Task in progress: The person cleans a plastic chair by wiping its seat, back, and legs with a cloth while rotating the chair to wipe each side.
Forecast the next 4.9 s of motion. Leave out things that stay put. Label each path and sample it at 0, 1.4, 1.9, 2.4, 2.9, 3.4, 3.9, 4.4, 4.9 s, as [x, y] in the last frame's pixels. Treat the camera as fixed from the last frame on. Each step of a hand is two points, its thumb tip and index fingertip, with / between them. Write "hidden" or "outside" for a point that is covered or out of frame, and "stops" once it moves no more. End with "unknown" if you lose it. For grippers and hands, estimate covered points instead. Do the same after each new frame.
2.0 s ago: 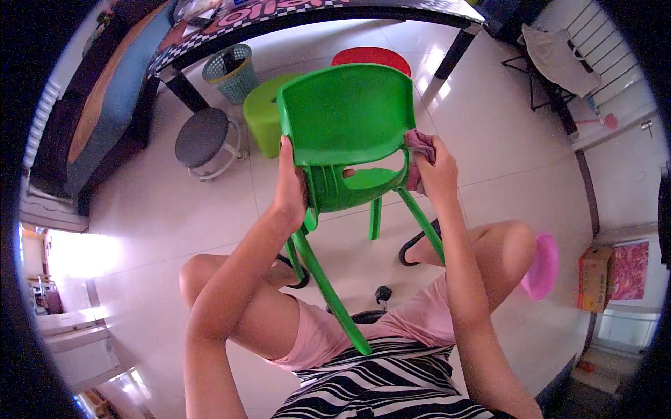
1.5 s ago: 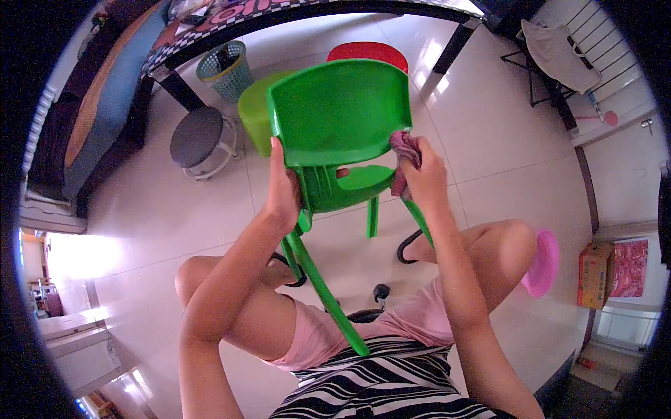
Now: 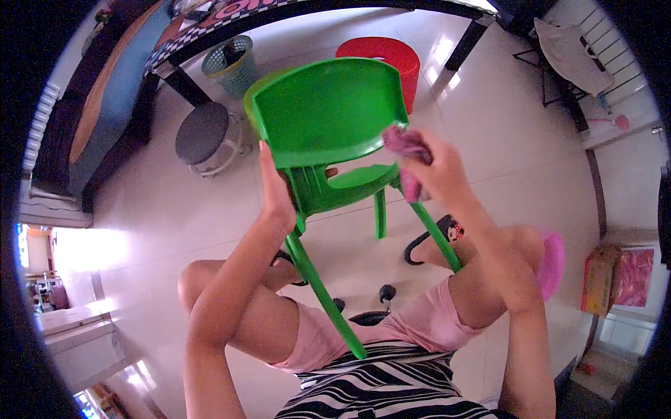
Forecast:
green plastic chair: [335, 150] [341, 143] [340, 140] [341, 138] [339, 144] [330, 156] [329, 157] [336, 158] [355, 164]
pink and grey cloth: [407, 157] [406, 145] [406, 146] [411, 149] [415, 156] [400, 152] [389, 152] [407, 172] [430, 165]
left hand: [260, 140]/[311, 140] [272, 143]/[265, 127] [361, 188]/[367, 164] [359, 188]/[363, 167] [360, 191]/[364, 171] [351, 199]/[353, 180] [355, 199]/[358, 180] [362, 203]/[366, 181] [375, 207]/[386, 192]
right hand: [405, 158]/[406, 139] [404, 135]/[398, 129] [406, 141]/[400, 130] [412, 142]/[404, 132] [415, 148]/[411, 140] [396, 150]/[402, 140] [390, 158]/[394, 140] [407, 183]/[410, 159] [433, 175]/[439, 151]

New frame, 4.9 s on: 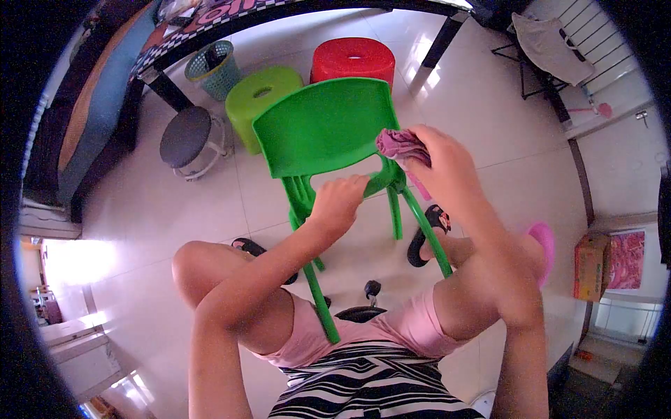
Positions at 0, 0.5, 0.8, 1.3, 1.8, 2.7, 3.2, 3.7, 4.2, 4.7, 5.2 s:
pink and grey cloth: [402, 150] [395, 151] [396, 156] [401, 173] [406, 152] [414, 175] [388, 151] [392, 160] [389, 170] [389, 173] [376, 184]
left hand: [353, 197]/[363, 182] [358, 202]/[362, 181] [356, 199]/[362, 180] [357, 198]/[363, 178] [356, 199]/[364, 177] [356, 198]/[365, 176] [356, 198]/[364, 175] [355, 197]/[364, 175] [355, 200]/[363, 176] [345, 196]/[339, 191] [339, 187]/[340, 189]
right hand: [405, 159]/[410, 136] [392, 155]/[398, 141] [394, 162]/[399, 148] [402, 180]/[407, 169] [403, 152]/[408, 142] [408, 169]/[410, 159] [389, 154]/[392, 143] [392, 164]/[396, 153] [390, 176]/[399, 164] [388, 178]/[398, 168] [376, 196]/[387, 178]

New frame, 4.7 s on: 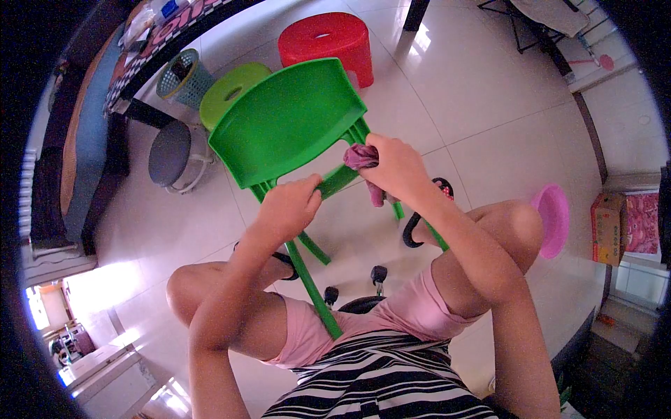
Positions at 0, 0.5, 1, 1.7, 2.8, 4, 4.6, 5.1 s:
pink and grey cloth: [363, 161] [351, 175] [353, 174] [362, 179] [374, 164] [278, 222] [350, 195] [375, 167]
left hand: [318, 195]/[313, 188] [310, 186]/[315, 185] [310, 191]/[322, 183] [232, 177]/[255, 166] [243, 177]/[265, 171] [248, 177]/[266, 172] [249, 178]/[266, 171] [243, 178]/[264, 172]
right hand: [363, 167]/[373, 154] [353, 189]/[362, 167] [355, 185]/[346, 160] [358, 184]/[367, 152] [369, 170]/[380, 159] [278, 227]/[280, 212] [339, 196]/[354, 179] [362, 172]/[381, 153]

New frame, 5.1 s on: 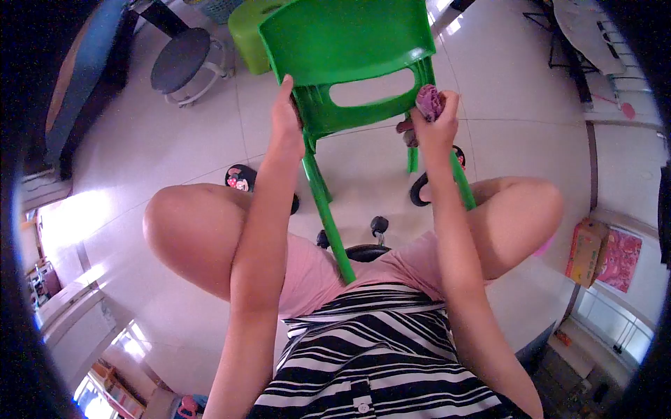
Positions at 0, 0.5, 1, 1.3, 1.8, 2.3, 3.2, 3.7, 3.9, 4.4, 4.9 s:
green plastic chair: [360, 69] [361, 66] [361, 68] [366, 69] [367, 68] [364, 68] [356, 99] [354, 106] [354, 112] [347, 118] [343, 110]
pink and grey cloth: [427, 106] [320, 129] [429, 165] [433, 193] [432, 196] [430, 195] [426, 174] [420, 184] [425, 186] [433, 123] [419, 93]
left hand: [288, 75]/[310, 77] [287, 72]/[311, 74] [289, 76]/[312, 77] [293, 76]/[314, 80] [300, 88]/[308, 91] [326, 177]/[295, 171] [310, 168]/[305, 171] [311, 175]/[302, 183] [303, 179]/[299, 183] [289, 150]/[288, 141] [274, 128]/[278, 130]
right hand: [412, 107]/[436, 96] [318, 130]/[331, 112] [423, 159]/[429, 147] [430, 188]/[434, 178] [432, 195]/[435, 180] [432, 195]/[433, 181] [423, 176]/[419, 157] [415, 187]/[411, 166] [421, 188]/[416, 166] [431, 119]/[423, 104] [419, 82]/[413, 74]

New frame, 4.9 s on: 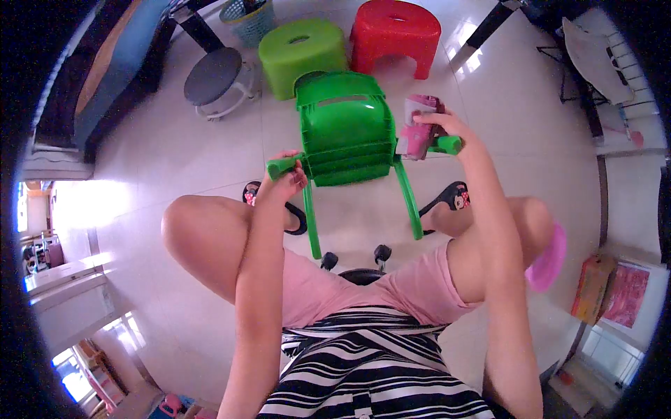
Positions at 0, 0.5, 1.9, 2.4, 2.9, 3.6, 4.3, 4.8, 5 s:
green plastic chair: [347, 139] [346, 132] [322, 103] [322, 103] [322, 103] [303, 112] [288, 89] [288, 83] [288, 83]
pink and grey cloth: [418, 127] [409, 103] [362, 133] [362, 139] [374, 133] [313, 125] [294, 148] stops
left hand: [290, 151]/[294, 154] [278, 138]/[286, 141] [372, 150]/[353, 121] [334, 126]/[345, 120] [298, 142]/[296, 122] [267, 125]/[268, 120] [265, 127]/[265, 122] [266, 131]/[264, 124] [262, 133]/[262, 126]
right hand: [417, 117]/[415, 109] [410, 91]/[409, 85] [366, 136]/[371, 121] [384, 118]/[374, 122] [373, 129]/[375, 119] [311, 133]/[318, 124] [296, 165]/[289, 140] [280, 164]/[279, 137] [280, 158]/[275, 140]

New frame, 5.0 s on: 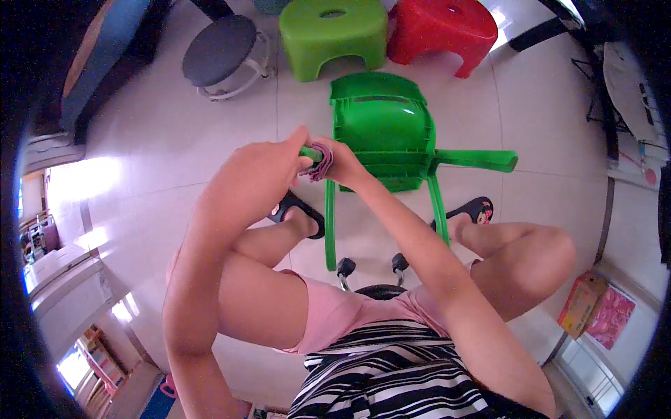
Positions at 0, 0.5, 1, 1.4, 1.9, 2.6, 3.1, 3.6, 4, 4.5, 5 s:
green plastic chair: [382, 144] [386, 146] [386, 146] [375, 153] [349, 162] [338, 168] [343, 175] [347, 187] [348, 187] [348, 178] [354, 185]
left hand: [301, 165]/[298, 151] [295, 152]/[294, 136] [302, 170]/[312, 145] [301, 154]/[297, 144] [307, 159]/[300, 147] [309, 169]/[305, 144] [312, 166]/[294, 136] [310, 166]/[290, 137] [308, 164]/[290, 144] [317, 194]/[319, 133] [328, 190]/[315, 130]
right hand: [309, 172]/[303, 148] [308, 177]/[305, 147] [309, 176]/[306, 147] [312, 175]/[306, 147] [312, 178]/[305, 155] [315, 179]/[306, 159] [306, 186]/[301, 157] [302, 196]/[290, 154] [294, 192]/[282, 149] [293, 191]/[286, 154] [299, 191]/[294, 149]

